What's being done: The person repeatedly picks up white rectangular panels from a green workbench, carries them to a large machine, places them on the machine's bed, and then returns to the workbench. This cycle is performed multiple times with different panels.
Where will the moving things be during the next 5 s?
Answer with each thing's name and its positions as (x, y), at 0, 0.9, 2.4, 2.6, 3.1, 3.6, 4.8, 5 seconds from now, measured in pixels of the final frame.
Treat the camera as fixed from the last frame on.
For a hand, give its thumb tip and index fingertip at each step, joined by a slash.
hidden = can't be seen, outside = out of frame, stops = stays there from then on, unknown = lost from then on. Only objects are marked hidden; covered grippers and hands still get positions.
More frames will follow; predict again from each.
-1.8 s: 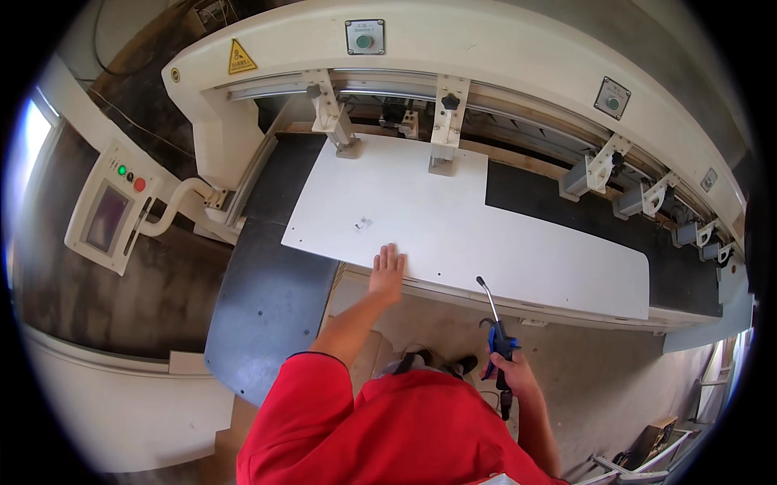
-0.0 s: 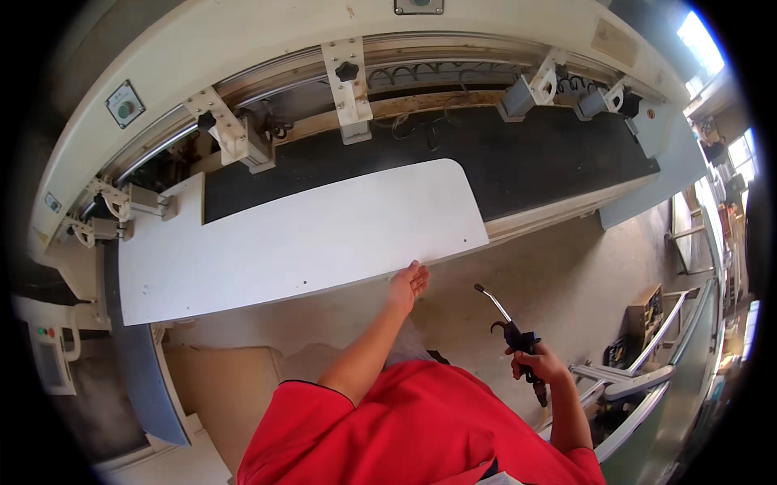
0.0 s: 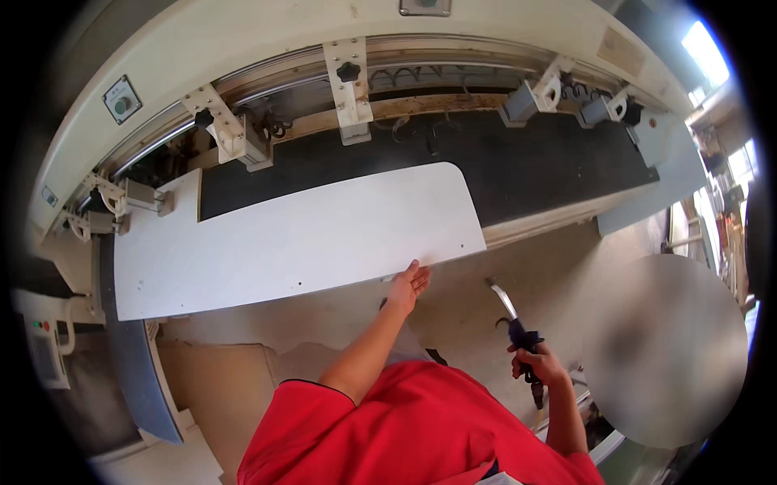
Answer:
L-shaped white panel: (257, 252) (262, 290) (217, 405) (208, 383) (175, 371) (166, 362) (184, 349) (177, 353)
blue and black air blow gun: (522, 339) (408, 222) (211, 416) (197, 410) (190, 333) (210, 288) (146, 244) (87, 200)
left hand: (421, 265)/(426, 268) (433, 386)/(428, 379) outside outside outside outside stops
right hand: (525, 347)/(519, 348) (396, 221)/(401, 235) (203, 411)/(211, 419) (191, 406)/(196, 413) (185, 335)/(197, 341) (208, 305)/(213, 281) (139, 255)/(160, 247) (84, 211)/(106, 211)

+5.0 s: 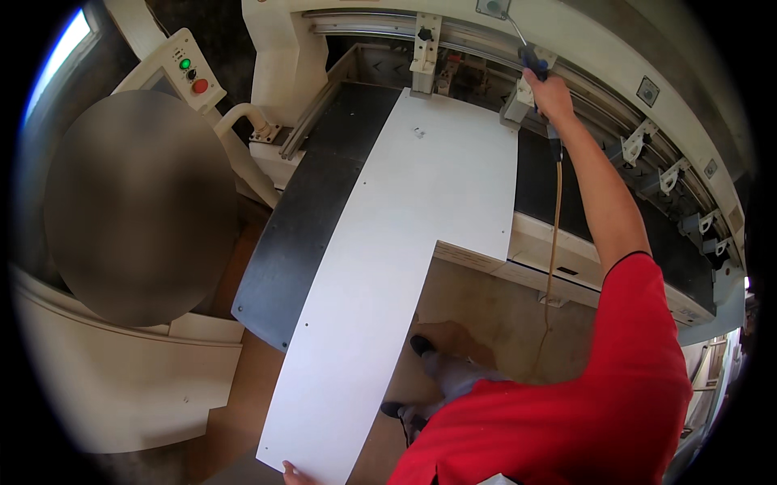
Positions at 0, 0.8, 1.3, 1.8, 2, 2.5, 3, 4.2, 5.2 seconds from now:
L-shaped white panel: (374, 273) (352, 328) stops
blue and black air blow gun: (535, 68) (453, 231) outside outside outside hidden hidden hidden hidden
left hand: (286, 454)/(295, 447) (297, 435)/(303, 437) outside outside outside unknown
right hand: (523, 69)/(536, 95) (413, 214)/(417, 224) outside outside outside unknown

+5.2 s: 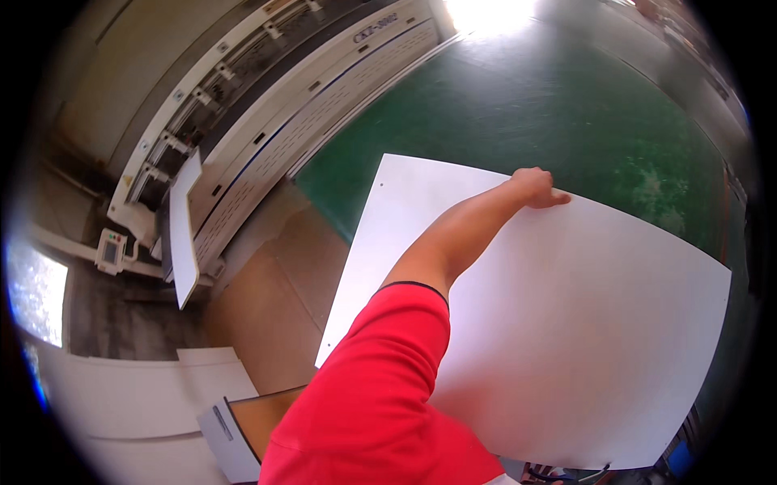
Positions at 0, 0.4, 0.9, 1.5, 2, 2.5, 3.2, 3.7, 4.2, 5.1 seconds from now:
blue and black air blow gun: hidden hidden hidden (168, 231) (175, 330) (194, 335) (209, 342) (199, 342) (193, 345) (201, 344)
large white rectangular panel: (546, 321) (426, 285) (153, 309) (126, 388) (212, 428) (246, 411) (250, 413) (254, 412) (253, 400) (267, 410)
left hand: (567, 199)/(541, 198) (429, 126)/(401, 164) (97, 296)/(108, 301) (69, 391)/(78, 396) (150, 479)/outside (230, 476)/(240, 480) (231, 378)/(228, 374) (268, 388)/(260, 384) (280, 399)/(275, 400) (288, 380)/(286, 377)
right hand: (565, 428)/(559, 425) (558, 366)/(551, 364) (390, 253)/(392, 253) (150, 221)/(158, 223) (174, 338)/(177, 337) (198, 347)/(203, 342) (211, 355)/(217, 355) (201, 355)/(208, 355) (196, 356)/(202, 356) (204, 358)/(210, 357)

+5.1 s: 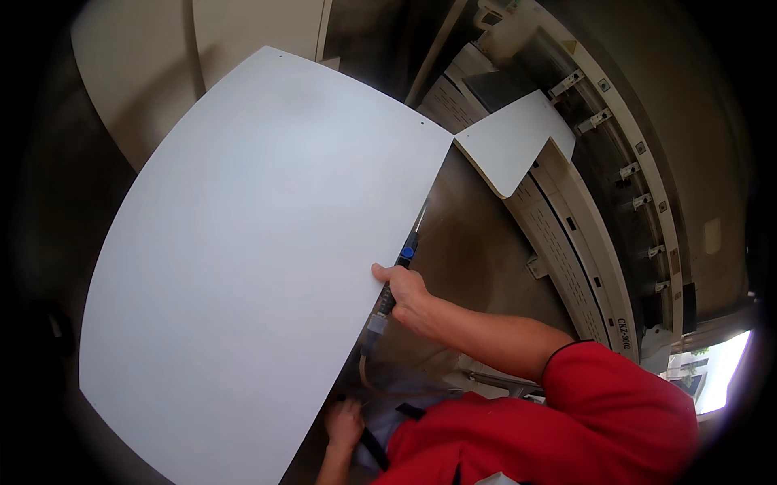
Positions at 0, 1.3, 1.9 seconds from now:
blue and black air blow gun: (402, 261) (587, 250) (577, 198)
large white rectangular panel: (249, 261) (178, 205) (178, 205)
flat gray utility knife: hidden (379, 207) (348, 226)
left hand: (357, 411)/(358, 403) (454, 209)/(450, 209) (439, 201)/(439, 201)
right hand: (374, 264)/(374, 273) (583, 246)/(577, 249) (572, 196)/(571, 200)

